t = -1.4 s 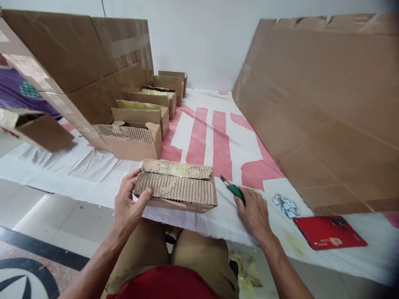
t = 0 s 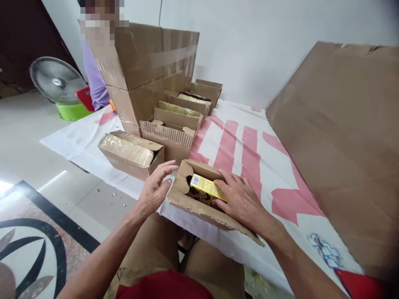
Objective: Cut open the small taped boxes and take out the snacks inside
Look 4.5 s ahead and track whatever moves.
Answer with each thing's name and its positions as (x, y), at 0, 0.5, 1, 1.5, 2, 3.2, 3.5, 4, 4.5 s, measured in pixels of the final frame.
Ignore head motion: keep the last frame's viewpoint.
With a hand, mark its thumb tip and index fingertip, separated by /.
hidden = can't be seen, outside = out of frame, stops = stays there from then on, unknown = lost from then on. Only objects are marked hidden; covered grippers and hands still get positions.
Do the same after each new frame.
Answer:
small cardboard box with torn corrugated top: (209, 202) (202, 201) (213, 206) (254, 217) stops
small cardboard box with shiny tape: (132, 154) (107, 145) stops
yellow snack box: (207, 188) (207, 190) (227, 183) (274, 180) (282, 162) (162, 159) (161, 158) (163, 155) (174, 142)
left hand: (171, 179)/(178, 169) (144, 157)/(132, 145) (171, 199)/(181, 178) (213, 185)/(205, 148) (207, 160)/(195, 110) (152, 159)/(151, 155) (156, 175)/(153, 169) (167, 163)/(161, 168) (175, 149)/(171, 153)
right hand: (216, 196)/(214, 188) (213, 198)/(213, 188) (233, 187)/(235, 167) (290, 188)/(286, 157) (375, 202)/(325, 127) (176, 169)/(179, 159) (174, 176)/(177, 166) (174, 183)/(178, 168) (173, 184)/(174, 169)

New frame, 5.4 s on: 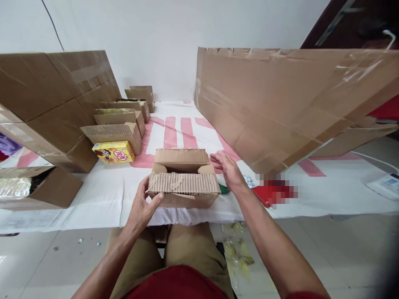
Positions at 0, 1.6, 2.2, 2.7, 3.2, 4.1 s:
small cardboard box with torn corrugated top: (183, 180) (111, 163) (101, 161) stops
small cardboard box with shiny tape: (37, 187) (37, 187) (37, 187) (39, 185) (86, 212) (170, 186)
green utility knife: (223, 189) (223, 189) (223, 189) (223, 189) (223, 189) (211, 181)
left hand: (162, 191)/(152, 175) (102, 177)/(81, 171) (26, 202)/outside outside unknown
right hand: (221, 151)/(213, 153) (134, 175)/(136, 165) (130, 181)/(129, 183) (57, 204)/(62, 178) (123, 221)/(122, 196) (211, 184)/(209, 178)

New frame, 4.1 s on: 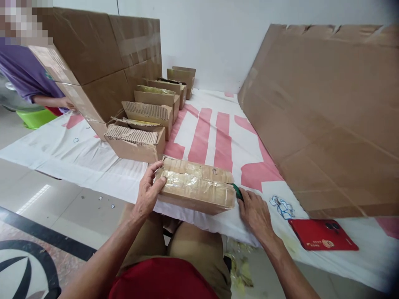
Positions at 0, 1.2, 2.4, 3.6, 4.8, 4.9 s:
small cardboard box with shiny tape: (195, 185) (189, 186) (192, 185) (190, 194) (205, 185) (209, 174)
red and clear rice cracker bag: hidden hidden hidden (189, 183) (210, 160) (214, 154)
green utility knife: (238, 193) (192, 175) (261, 186) hidden (255, 211) (255, 211)
left hand: (164, 176)/(163, 163) (163, 183)/(165, 163) (162, 182)/(164, 164) (165, 194)/(161, 197) (179, 184)/(174, 177) (183, 183)/(175, 170)
right hand: (240, 197)/(238, 189) (195, 177)/(195, 178) (264, 188)/(274, 192) (211, 186)/(207, 185) (232, 153)/(226, 153) (238, 149)/(233, 149)

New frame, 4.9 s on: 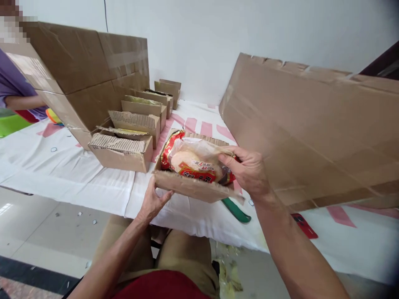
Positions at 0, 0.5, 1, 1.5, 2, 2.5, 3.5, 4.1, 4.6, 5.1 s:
small cardboard box with shiny tape: (195, 179) (189, 171) (189, 164) (189, 158) (189, 152) stops
red and clear rice cracker bag: (196, 160) (247, 109) (223, 158) (188, 165) (220, 72) (214, 151) (133, 174) (122, 169) (121, 168) (123, 152)
left hand: (171, 189)/(162, 176) (173, 182)/(162, 168) (167, 169)/(159, 148) (155, 175)/(149, 143) (141, 102)/(127, 58) (125, 167)/(123, 142) (69, 178)/(70, 168) (116, 189)/(109, 175) (118, 185)/(107, 171) (122, 165)/(113, 153)
right hand: (216, 155)/(212, 155) (267, 126)/(269, 122) (262, 143)/(261, 142) (257, 120)/(238, 118) (252, 124)/(258, 107) (224, 175)/(239, 164) (142, 185)/(154, 174) (141, 180)/(144, 178) (135, 181)/(145, 160) unknown

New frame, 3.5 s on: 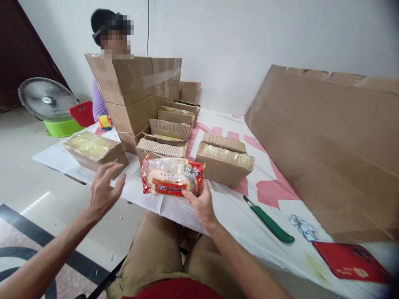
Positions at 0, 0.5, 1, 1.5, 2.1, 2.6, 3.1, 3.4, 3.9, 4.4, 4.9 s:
small cardboard box with shiny tape: (224, 161) (224, 161) (224, 161) (224, 161) (224, 161) (224, 161) (224, 161) (224, 161) (225, 163) (211, 181) (162, 157)
red and clear rice cracker bag: (173, 177) (159, 172) (157, 171) (158, 157) (170, 143) (171, 139) stops
left hand: (124, 175)/(125, 167) (152, 190)/(148, 176) (154, 186)/(145, 172) (156, 169)/(150, 157) (169, 154)/(163, 141) unknown
right hand: (182, 188)/(191, 179) (174, 185)/(176, 182) (169, 185)/(177, 166) unknown

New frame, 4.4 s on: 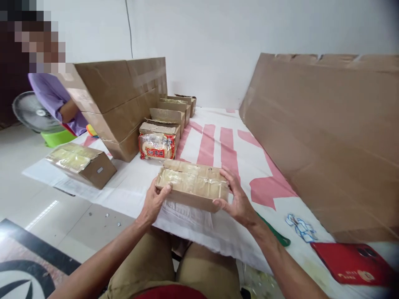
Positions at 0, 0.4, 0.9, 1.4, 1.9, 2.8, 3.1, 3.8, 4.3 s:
small cardboard box with shiny tape: (193, 186) (144, 164) (150, 161) (144, 160) stops
small cardboard box with yellowish tape and white label: (81, 165) (81, 165) (81, 165) (81, 165) (94, 168) (200, 203) (201, 200) (198, 202) (184, 201)
green utility knife: (274, 233) (274, 233) (274, 233) (274, 233) (274, 233) (274, 233) (274, 233) (274, 233) (251, 217)
left hand: (170, 184)/(168, 175) (126, 163)/(127, 162) (137, 171)/(129, 164) (55, 163)/(37, 160) (54, 161)/(61, 164) (157, 215)/(159, 198) (162, 196)/(162, 178) (159, 199)/(158, 178) (157, 198)/(156, 179)
right hand: (212, 201)/(219, 170) (161, 175)/(168, 149) (166, 180)/(173, 165) (136, 204)/(131, 194) (102, 195)/(107, 170) (221, 228)/(222, 218) unknown

